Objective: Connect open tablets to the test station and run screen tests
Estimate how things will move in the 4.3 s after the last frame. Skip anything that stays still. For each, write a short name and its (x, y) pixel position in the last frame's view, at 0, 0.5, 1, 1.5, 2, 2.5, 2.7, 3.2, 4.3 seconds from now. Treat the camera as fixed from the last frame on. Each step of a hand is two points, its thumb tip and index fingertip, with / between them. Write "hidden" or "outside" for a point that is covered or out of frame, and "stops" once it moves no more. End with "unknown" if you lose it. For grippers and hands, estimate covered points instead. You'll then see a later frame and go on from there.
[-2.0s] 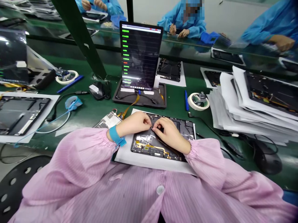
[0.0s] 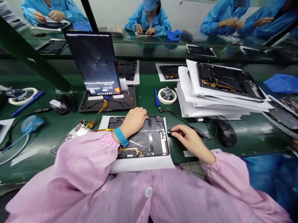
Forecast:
black test cable: (175, 132) (174, 133) (176, 136) (171, 138) (172, 139) (171, 141) (172, 140) (172, 139) (170, 134)
left hand: (147, 117)/(145, 117) (148, 116)/(145, 117) (151, 116)/(147, 117) (150, 117)/(146, 119) (149, 118)/(145, 120) (149, 118)/(145, 120) (150, 118)/(145, 120) (151, 118)/(147, 119) (108, 93)/(98, 89)
right hand: (173, 132)/(172, 133) (170, 133)/(169, 133) (172, 135)/(171, 136) (169, 140)/(166, 133) (172, 140)/(167, 137) (171, 140)/(167, 138) (172, 139)/(168, 138) (170, 139)/(167, 137) (170, 137)/(169, 133)

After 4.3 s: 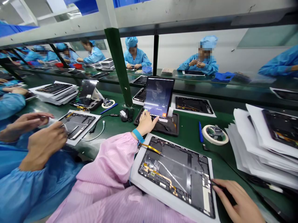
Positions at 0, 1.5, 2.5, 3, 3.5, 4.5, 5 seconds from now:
black test cable: (219, 186) (220, 187) (225, 184) stops
black mouse adapter cable: (210, 151) (210, 151) (213, 174) (215, 190) stops
left hand: (158, 117)/(150, 112) (164, 114)/(164, 105) (192, 154)/(186, 154) (190, 152)/(184, 153) stops
right hand: (217, 190)/(214, 183) (216, 189)/(212, 181) (236, 170)/(231, 163) (214, 186)/(214, 189) (211, 187)/(210, 179) unknown

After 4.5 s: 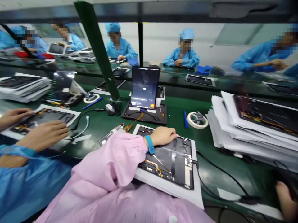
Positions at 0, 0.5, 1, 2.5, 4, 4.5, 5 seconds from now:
black computer mouse: hidden hidden hidden (276, 181) hidden hidden (268, 173)

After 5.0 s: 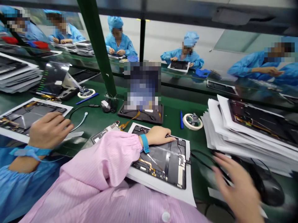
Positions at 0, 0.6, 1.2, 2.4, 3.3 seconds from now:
blue pen: (182, 120) (182, 120) (202, 121) (204, 157) (163, 115)
orange ribbon cable: hidden hidden (135, 137) (140, 143) (140, 118)
left hand: (175, 139)/(168, 137) (174, 129)/(169, 128) (129, 101)/(127, 101) (141, 140)/(140, 143) (146, 117)/(145, 118)
right hand: (202, 170)/(199, 159) (188, 130)/(185, 126) (191, 114)/(183, 111) (187, 147)/(188, 151) (164, 122)/(168, 121)

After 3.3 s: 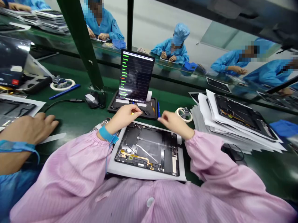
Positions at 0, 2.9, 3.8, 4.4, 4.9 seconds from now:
open tablet on white sheet: (195, 98) (195, 98) (193, 103) (191, 107) (193, 108)
orange ribbon cable: (134, 113) (141, 115) (141, 116) (123, 122) (129, 121)
left hand: (142, 113)/(141, 114) (145, 116)/(147, 116) (145, 116)/(146, 117) (181, 100)/(185, 102) (174, 117)/(174, 111)
right hand: (160, 117)/(163, 116) (177, 103)/(179, 102) unknown

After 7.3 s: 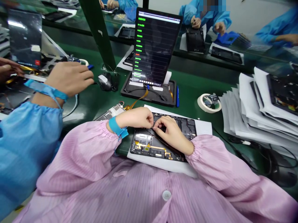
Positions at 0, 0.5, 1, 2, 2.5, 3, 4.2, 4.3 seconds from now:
open tablet on white sheet: (163, 138) (163, 138) (163, 138) (170, 141) (178, 148) (181, 148) stops
black test cable: hidden hidden hidden (218, 148) (221, 156) (215, 159) (207, 150) (207, 149)
left hand: (149, 126)/(151, 128) (152, 127)/(151, 129) (161, 86)/(159, 74) (181, 119)/(176, 117) (191, 128)/(185, 128) (191, 127)/(184, 127) (190, 121)/(184, 122) (189, 121)/(184, 122)
right hand: (154, 128)/(156, 129) (156, 127)/(156, 127) (160, 121)/(158, 121) (217, 151)/(215, 146) (222, 155)/(212, 151) (217, 160)/(209, 155) (211, 154)/(204, 150) (209, 153)/(203, 149)

